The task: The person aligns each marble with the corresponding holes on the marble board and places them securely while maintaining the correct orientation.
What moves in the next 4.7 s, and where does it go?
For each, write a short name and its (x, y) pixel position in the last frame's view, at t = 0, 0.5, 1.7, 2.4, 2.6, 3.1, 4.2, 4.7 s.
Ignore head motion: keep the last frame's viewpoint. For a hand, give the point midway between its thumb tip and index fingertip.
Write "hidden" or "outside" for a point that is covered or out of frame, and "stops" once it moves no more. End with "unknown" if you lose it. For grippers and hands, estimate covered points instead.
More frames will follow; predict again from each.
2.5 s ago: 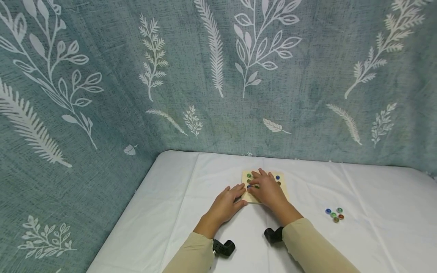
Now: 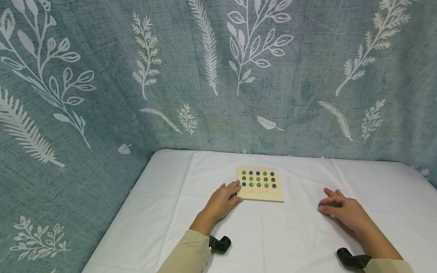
blue glass marble: (320, 206) (319, 206) (283, 188) (275, 191) stops
right hand: (319, 202) (318, 203) (284, 187) (277, 190) unknown

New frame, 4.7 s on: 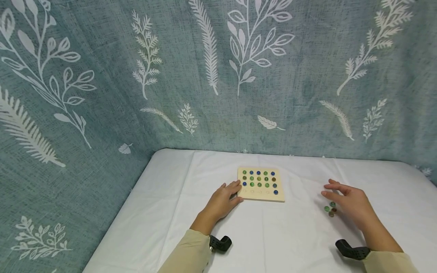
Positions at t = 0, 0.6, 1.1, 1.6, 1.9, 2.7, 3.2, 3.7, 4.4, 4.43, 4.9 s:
teal-green glass marble: (333, 204) (333, 204) (331, 206) (331, 205) (332, 203) hidden hidden (273, 187) (267, 190) stops
right hand: (322, 186) (333, 197) (330, 200) (331, 199) (332, 197) (312, 182) (287, 182) (277, 184) (271, 189) stops

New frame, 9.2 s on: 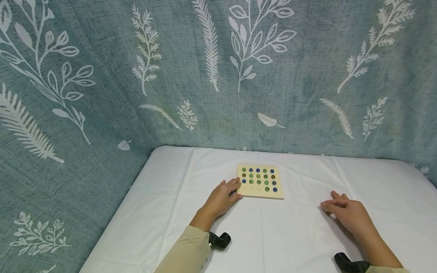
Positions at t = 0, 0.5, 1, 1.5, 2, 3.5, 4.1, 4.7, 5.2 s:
light green glass marble: hidden hidden (266, 183) (260, 186) stops
right hand: (323, 199) (302, 185) (270, 180) (264, 183) (261, 186) (313, 187) (328, 199) (328, 205) (327, 205)

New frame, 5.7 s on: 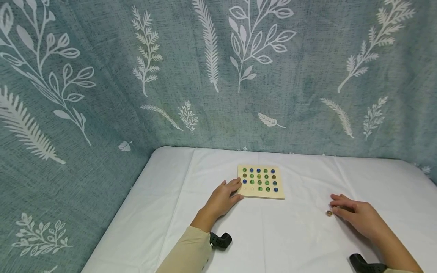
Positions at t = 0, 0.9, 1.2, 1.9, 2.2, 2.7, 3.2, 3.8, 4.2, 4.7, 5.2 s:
red glass marble: (333, 208) (269, 186) (255, 186) (252, 188) stops
amber glass marble: (328, 213) (328, 213) (328, 213) (328, 213) (328, 213) (328, 213) (328, 213) (328, 213) (329, 213) (327, 214) (316, 201)
right hand: (329, 201) (272, 184) (259, 184) (254, 187) (254, 186) (261, 182) (311, 189) (326, 206) (326, 208) (325, 210) (314, 197)

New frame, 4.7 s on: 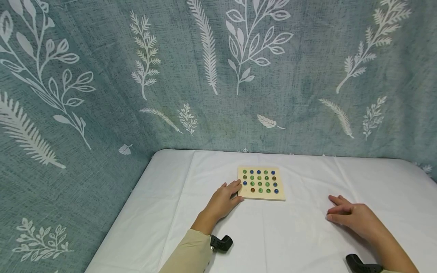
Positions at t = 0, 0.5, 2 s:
amber glass marble: (328, 215) (316, 202) (245, 189)
right hand: (325, 211) (314, 198) (247, 189)

